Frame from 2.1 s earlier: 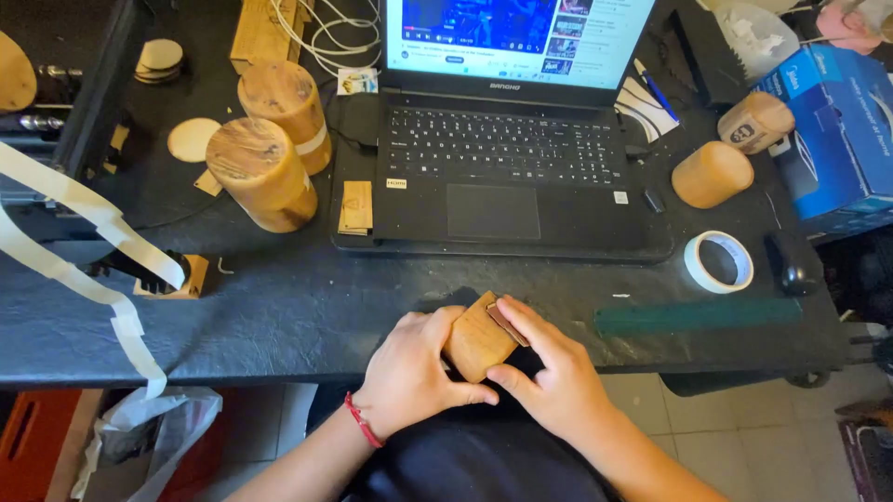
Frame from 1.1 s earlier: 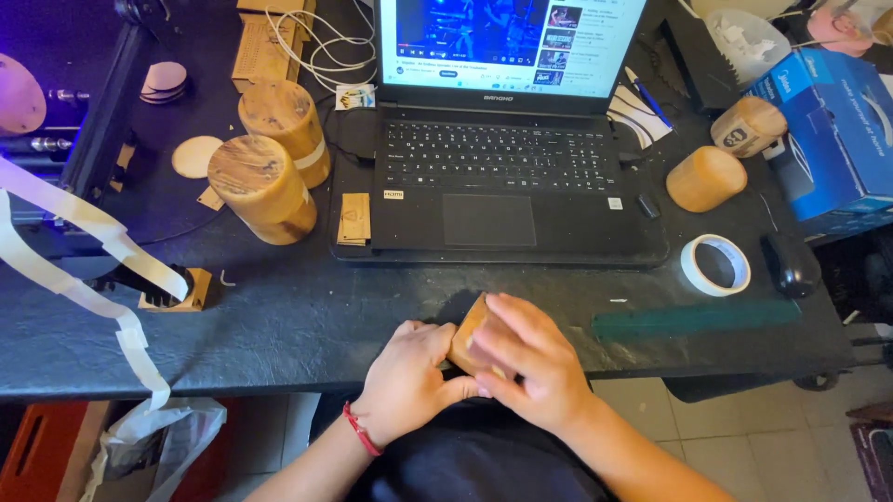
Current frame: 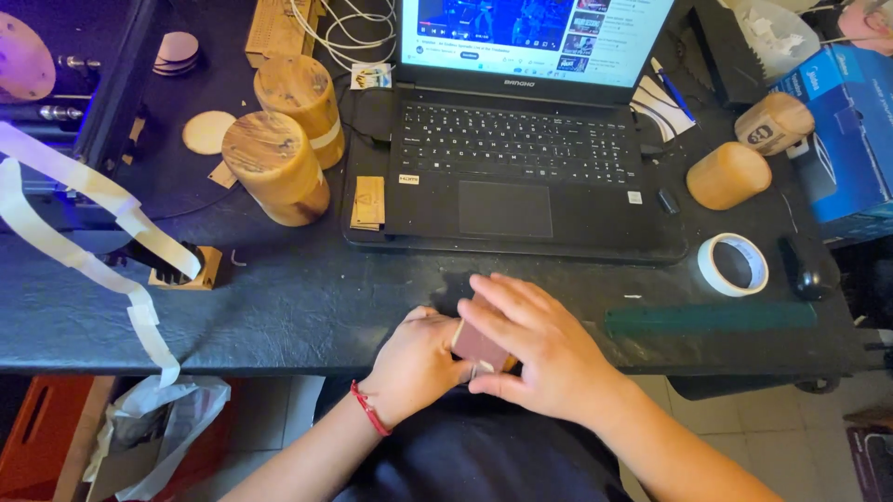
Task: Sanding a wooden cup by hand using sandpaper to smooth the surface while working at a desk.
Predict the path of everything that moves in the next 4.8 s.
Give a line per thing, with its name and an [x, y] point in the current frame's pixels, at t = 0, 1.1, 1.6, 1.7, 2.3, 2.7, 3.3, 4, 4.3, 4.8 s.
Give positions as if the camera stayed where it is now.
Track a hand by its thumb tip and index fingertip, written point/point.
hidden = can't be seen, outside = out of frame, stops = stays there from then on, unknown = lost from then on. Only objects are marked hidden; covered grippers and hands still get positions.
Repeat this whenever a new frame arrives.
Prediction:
small engraved wooden cup: [488, 346] [491, 325] [493, 326] [494, 326] [492, 329] [490, 329] [490, 330] [490, 325] [506, 325] [508, 337]
folded brown sandpaper: [481, 342] [523, 351] [525, 326] [529, 326] [517, 327] [515, 324] [514, 325] [522, 327] [542, 333] [538, 342]
left hand: [479, 363]/[459, 359] [499, 374]/[473, 363] [505, 374]/[487, 356] [506, 374]/[491, 353] [502, 378]/[491, 344] [503, 378]/[486, 347] [502, 378]/[480, 349] [505, 378]/[480, 346] [515, 382]/[493, 311] [528, 377]/[509, 303]
right hand: [470, 391]/[463, 306] [529, 398]/[503, 335] [532, 350]/[505, 316] [532, 350]/[508, 304] [524, 333]/[503, 302] [523, 332]/[502, 302] [523, 333]/[502, 304] [494, 368]/[502, 299] [509, 360]/[532, 295] [530, 375]/[539, 312]

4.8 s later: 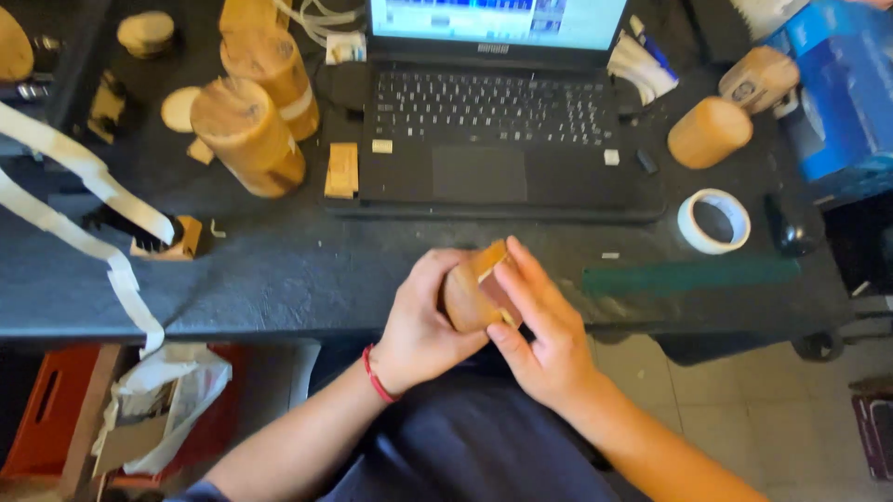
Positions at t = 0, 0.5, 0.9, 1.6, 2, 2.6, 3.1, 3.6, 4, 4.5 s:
small engraved wooden cup: [474, 291] [481, 309] [473, 313] [412, 263] [405, 273] [422, 279] [428, 271] [425, 279] stops
folded brown sandpaper: [500, 293] [494, 292] [490, 292] [454, 256] stops
black computer mouse: [788, 222] [788, 222] [788, 222] [788, 222] [788, 222] [788, 222] [788, 222] [793, 202] [788, 203] [785, 203]
left hand: [498, 332]/[476, 259] [496, 366]/[464, 293] [489, 347]/[466, 300] [393, 286]/[435, 269] [379, 320]/[419, 283] [397, 317]/[442, 285] [428, 314]/[434, 265] [440, 322]/[407, 231] [444, 321]/[414, 236] [446, 320]/[417, 238]
right hand: [494, 326]/[501, 264] [470, 367]/[512, 257] [455, 356]/[493, 260] [491, 340]/[503, 283] [576, 369]/[571, 347] [548, 404]/[544, 388] [813, 265]/[821, 279] [773, 204]/[799, 181] [769, 208]/[794, 185] [769, 207]/[789, 187]

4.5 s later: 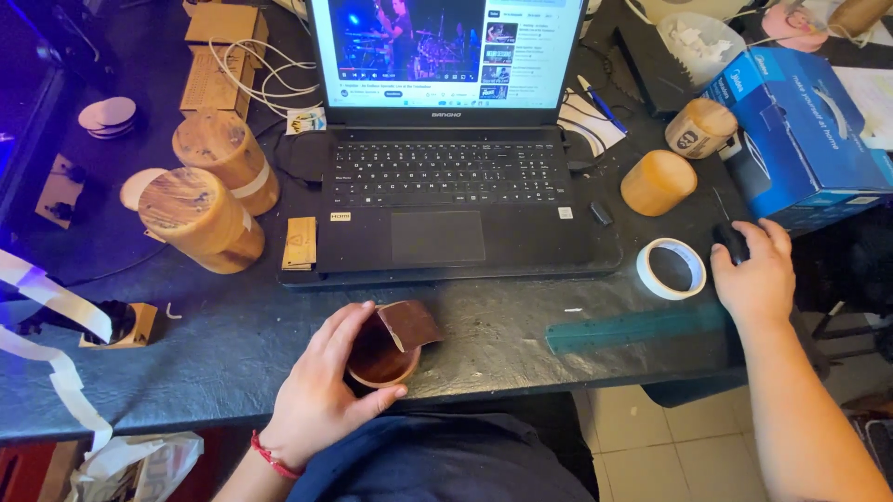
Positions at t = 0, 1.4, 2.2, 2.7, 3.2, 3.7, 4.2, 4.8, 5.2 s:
left hand: [404, 392]/[370, 307] [401, 393]/[368, 309] [401, 393]/[370, 309] [401, 396]/[365, 309] [398, 395]/[366, 307] [398, 395]/[363, 305] [399, 404]/[363, 308] [399, 403]/[365, 307] [335, 366]/[331, 285]

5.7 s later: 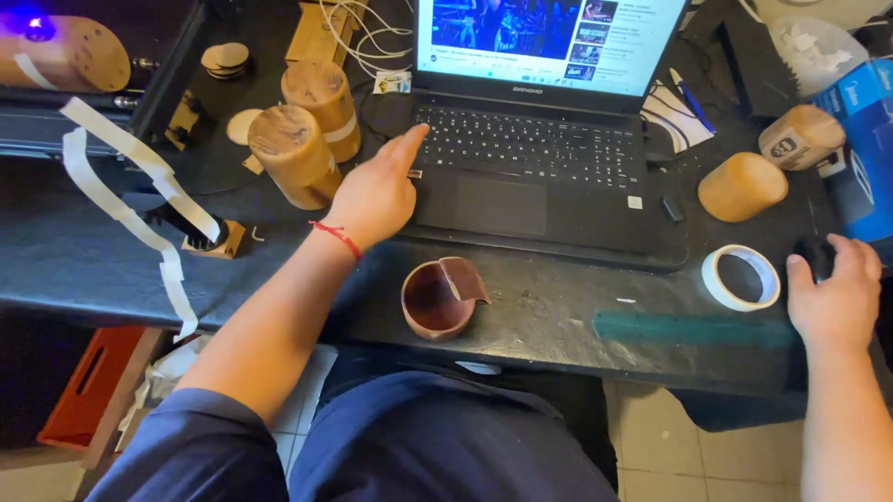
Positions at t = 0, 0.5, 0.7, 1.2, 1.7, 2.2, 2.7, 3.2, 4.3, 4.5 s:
left hand: [398, 181]/[424, 127] [439, 166]/[461, 133] [453, 169]/[466, 151] [458, 164]/[450, 124] [465, 172]/[460, 133] [471, 177]/[466, 139] [478, 169]/[469, 141] [503, 175]/[510, 158] [467, 138]/[467, 116] [471, 143]/[466, 125]

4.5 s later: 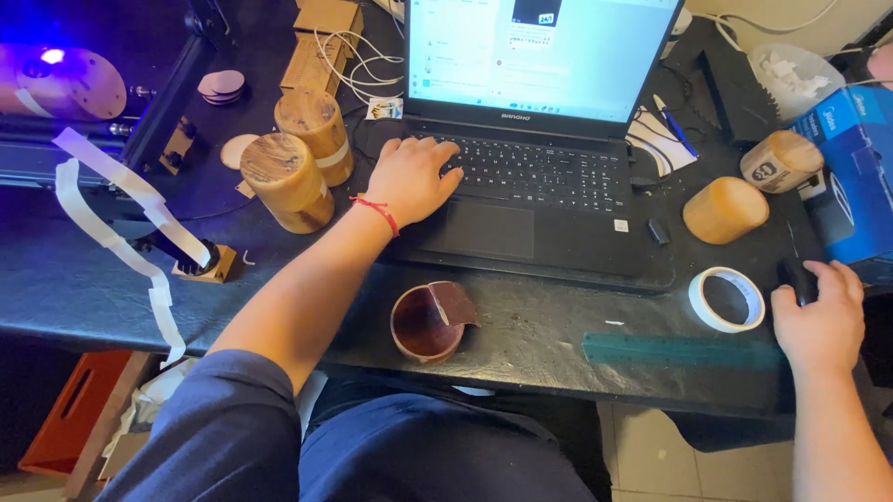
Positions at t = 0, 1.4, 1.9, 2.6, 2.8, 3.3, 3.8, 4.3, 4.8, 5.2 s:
left hand: [460, 168]/[455, 151] [460, 191]/[454, 168] [468, 174]/[456, 166] [459, 192]/[455, 164] stops
right hand: [788, 291]/[808, 267] [796, 296]/[815, 268] [846, 265]/[868, 250] [505, 204]/[503, 175] [474, 213]/[483, 178] [473, 201]/[489, 168] [482, 199]/[495, 168] [487, 191]/[501, 161] [493, 190]/[504, 159] [504, 184]/[513, 154]

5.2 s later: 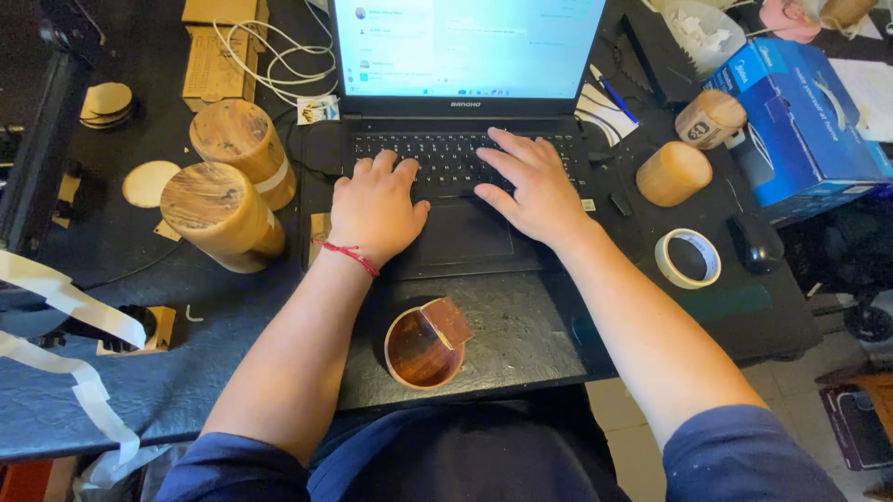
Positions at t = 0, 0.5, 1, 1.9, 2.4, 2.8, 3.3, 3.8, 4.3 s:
folded brown sandpaper: [446, 322] [446, 322] [446, 322] [446, 322] [446, 322] [446, 322] [446, 322] [470, 321] [481, 318]
left hand: [424, 205]/[414, 169] [428, 206]/[413, 171] [428, 207]/[414, 168] [428, 201]/[416, 163] [426, 202]/[413, 165] [435, 186]/[427, 151] [371, 348]/[380, 316] [405, 392]/[383, 299] [433, 395]/[410, 364]
right hand: [477, 189]/[480, 154] [748, 175]/[754, 164] [731, 239]/[752, 211] [737, 237]/[751, 212] [736, 236]/[756, 206] [737, 233]/[760, 210] [685, 276]/[685, 252] [456, 353]/[456, 299] [478, 329]/[463, 305]

